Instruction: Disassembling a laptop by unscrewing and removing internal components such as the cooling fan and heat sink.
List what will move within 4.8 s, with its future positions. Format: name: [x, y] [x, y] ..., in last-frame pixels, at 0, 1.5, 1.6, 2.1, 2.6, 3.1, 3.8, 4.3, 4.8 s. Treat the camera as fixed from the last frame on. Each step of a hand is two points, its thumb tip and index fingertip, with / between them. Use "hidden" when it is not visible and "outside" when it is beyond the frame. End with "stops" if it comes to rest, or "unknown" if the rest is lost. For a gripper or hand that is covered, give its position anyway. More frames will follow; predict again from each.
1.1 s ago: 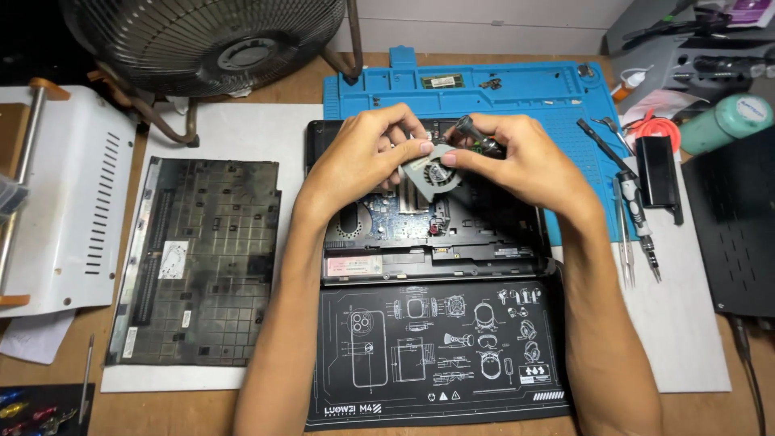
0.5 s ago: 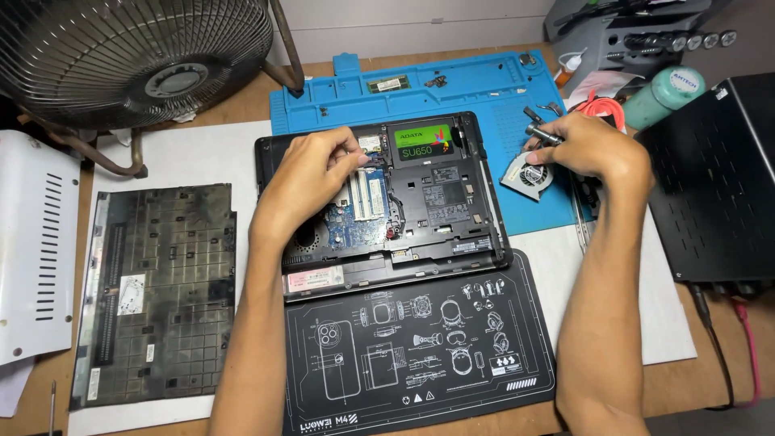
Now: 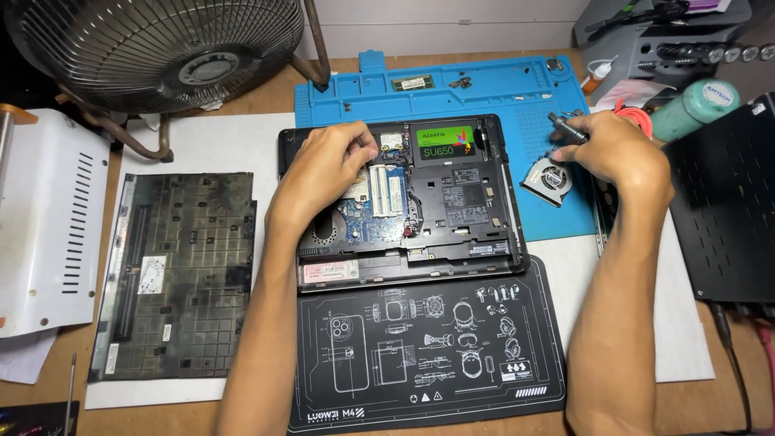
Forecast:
dark metal precision screwdriver: [567, 128] [463, 139] [474, 154] [507, 192] [521, 220] [507, 210] [383, 132] [364, 140] [375, 151]
metal tweezers: [598, 223] [598, 223] [598, 223] [598, 223] [598, 223] [606, 206] [551, 115] [537, 138] [427, 142]
left hand: [373, 150]/[372, 160] [467, 180]/[470, 139] [476, 186]/[482, 156] [513, 216]/[522, 188] [524, 232]/[532, 220] [507, 218]/[515, 209] [379, 148]/[383, 133] [360, 150]/[363, 140] [374, 161]/[381, 154]
right hand: [554, 155]/[558, 133] [446, 169]/[464, 157] [478, 172]/[484, 165] [601, 179]/[610, 186] [578, 181]/[596, 189] [607, 150]/[610, 165] [569, 98]/[581, 91] [556, 150]/[556, 147] [449, 145]/[456, 154]

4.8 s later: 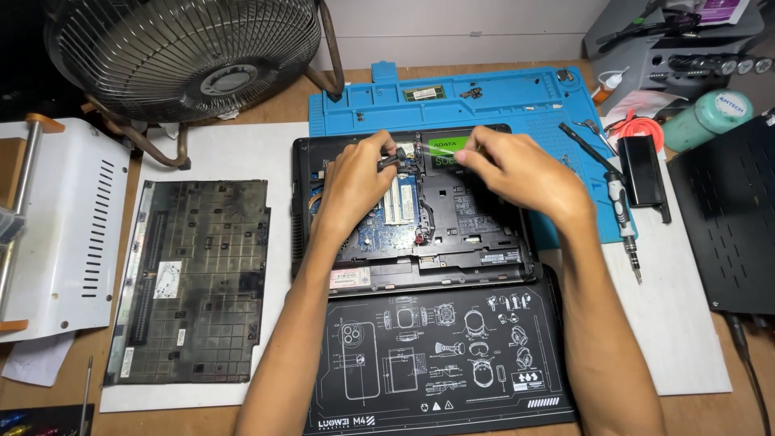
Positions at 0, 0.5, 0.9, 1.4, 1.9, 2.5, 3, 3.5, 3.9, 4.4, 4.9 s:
metal tweezers: [442, 151] [430, 163] [433, 163] [433, 164] [433, 163] [430, 164] [432, 167] [434, 167] [434, 168] [423, 165] [421, 166]
right hand: [462, 155]/[469, 164] [454, 166]/[461, 180] [453, 164]/[459, 178] [450, 165]/[456, 178] [452, 160]/[456, 176] [444, 168]/[458, 178] [444, 165]/[453, 179] [445, 164]/[453, 178] [445, 165]/[452, 177] [440, 166]/[449, 177] [437, 165]/[446, 177]

